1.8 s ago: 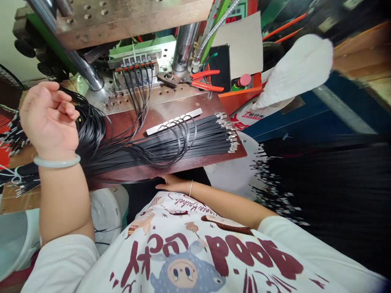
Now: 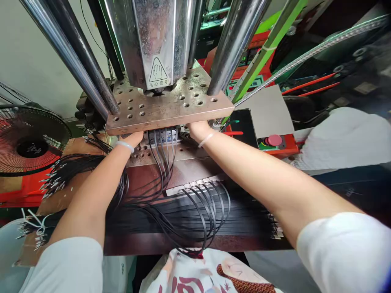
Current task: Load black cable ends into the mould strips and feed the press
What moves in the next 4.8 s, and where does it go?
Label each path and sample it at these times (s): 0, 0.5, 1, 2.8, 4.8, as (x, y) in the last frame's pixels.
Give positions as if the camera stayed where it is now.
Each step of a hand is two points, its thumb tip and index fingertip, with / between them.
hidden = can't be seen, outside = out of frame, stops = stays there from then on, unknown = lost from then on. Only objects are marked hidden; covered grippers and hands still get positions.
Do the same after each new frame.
slotted metal mould strip: (194, 185) (194, 185) (194, 185) (160, 136) hidden
slotted metal mould strip: (165, 130) (171, 139) (176, 155) stops
small bunch of black cables: (164, 169) (182, 169) (165, 176) hidden hidden
small bunch of black cables: (199, 226) (199, 226) (199, 226) (159, 169) (165, 165)
left hand: (142, 127)/(148, 123) (173, 151)/(173, 143) (169, 136)/(176, 155) (146, 140)/(155, 130) (146, 255)/(145, 247)
right hand: (174, 110)/(171, 111) (189, 143)/(178, 144) (272, 173)/(266, 170) (174, 135)/(169, 130) (228, 257)/(223, 258)

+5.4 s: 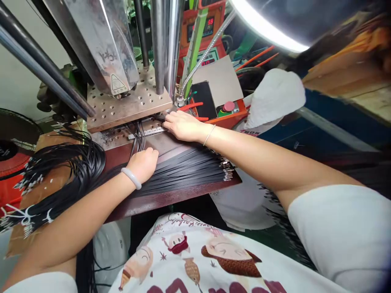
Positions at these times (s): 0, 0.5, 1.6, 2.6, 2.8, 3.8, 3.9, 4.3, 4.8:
slotted metal mould strip: (148, 132) (167, 154) stops
small bunch of black cables: hidden (163, 160) (165, 141) (135, 150) (138, 152) (161, 171) (162, 172) (163, 172) (165, 170)
left hand: (155, 159)/(153, 162) (163, 170)/(154, 171) (178, 148)/(168, 150) (158, 134)/(159, 133) (161, 135)/(162, 134) (157, 148)/(164, 149) (157, 150)/(165, 151) (159, 146)/(165, 148) (161, 147)/(166, 148)
right hand: (167, 129)/(167, 129) (226, 125)/(228, 121) (234, 120)/(228, 111) (165, 149)/(161, 143) (161, 145)/(163, 148) (173, 150)/(172, 153) (172, 150)/(171, 154) (174, 149)/(170, 155) (179, 146)/(177, 134)

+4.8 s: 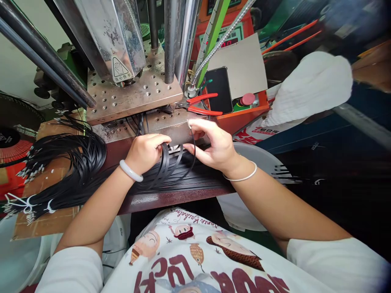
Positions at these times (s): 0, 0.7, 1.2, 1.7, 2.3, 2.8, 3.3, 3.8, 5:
small bunch of black cables: (169, 169) (172, 174) (172, 177) (167, 176) (169, 178) (170, 179) (173, 175) (173, 175) (176, 174)
left hand: (165, 143)/(171, 145) (161, 146)/(169, 149) (162, 154)/(171, 157) (156, 147)/(162, 149) (157, 155)/(163, 156) (91, 139)/(83, 127) (80, 143)/(75, 134) (81, 142)/(77, 133) (86, 143)/(83, 135)
right hand: (186, 144)/(185, 129) (196, 137)/(189, 141) (196, 140)/(193, 143) (196, 135)/(192, 135) (190, 135)/(188, 135) (186, 145)/(179, 149) (194, 142)/(190, 144) (222, 138)/(221, 140) (191, 141)/(188, 143)

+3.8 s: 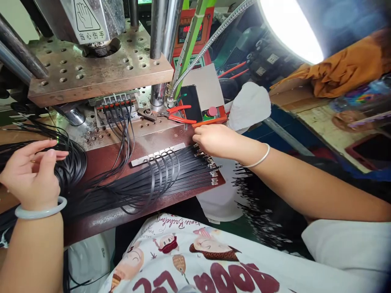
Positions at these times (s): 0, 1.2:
right hand: (199, 143)/(198, 145) (175, 146)/(172, 149)

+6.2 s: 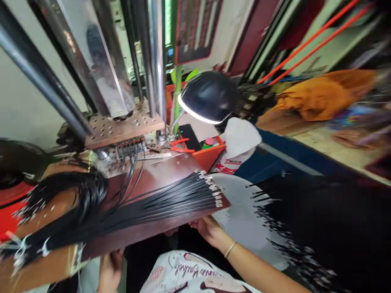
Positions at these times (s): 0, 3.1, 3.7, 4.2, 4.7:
thick tied bundle of black cables: (87, 191) outside outside outside (71, 276)
white tie strip: hidden hidden hidden (43, 225) (37, 260)
left hand: (110, 240)/(114, 228) outside unknown
right hand: (199, 213)/(193, 215) (75, 247)/(85, 224) (87, 204)/(99, 197) (78, 212)/(86, 210) outside/(32, 285)

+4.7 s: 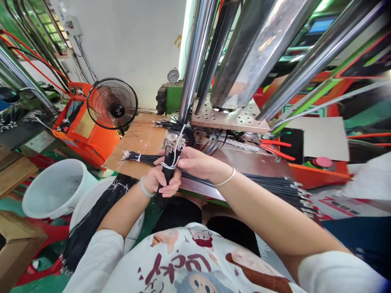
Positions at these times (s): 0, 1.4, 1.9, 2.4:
thick tied bundle of black cables: (168, 173) (165, 185) (160, 195) (160, 201)
white tie strip: (178, 145) (158, 185) hidden hidden
left hand: (166, 184)/(168, 181) (168, 189)/(163, 196) unknown
right hand: (171, 155)/(159, 160) (157, 183)/(158, 175) (149, 202)/(159, 194) (152, 203)/(161, 197)

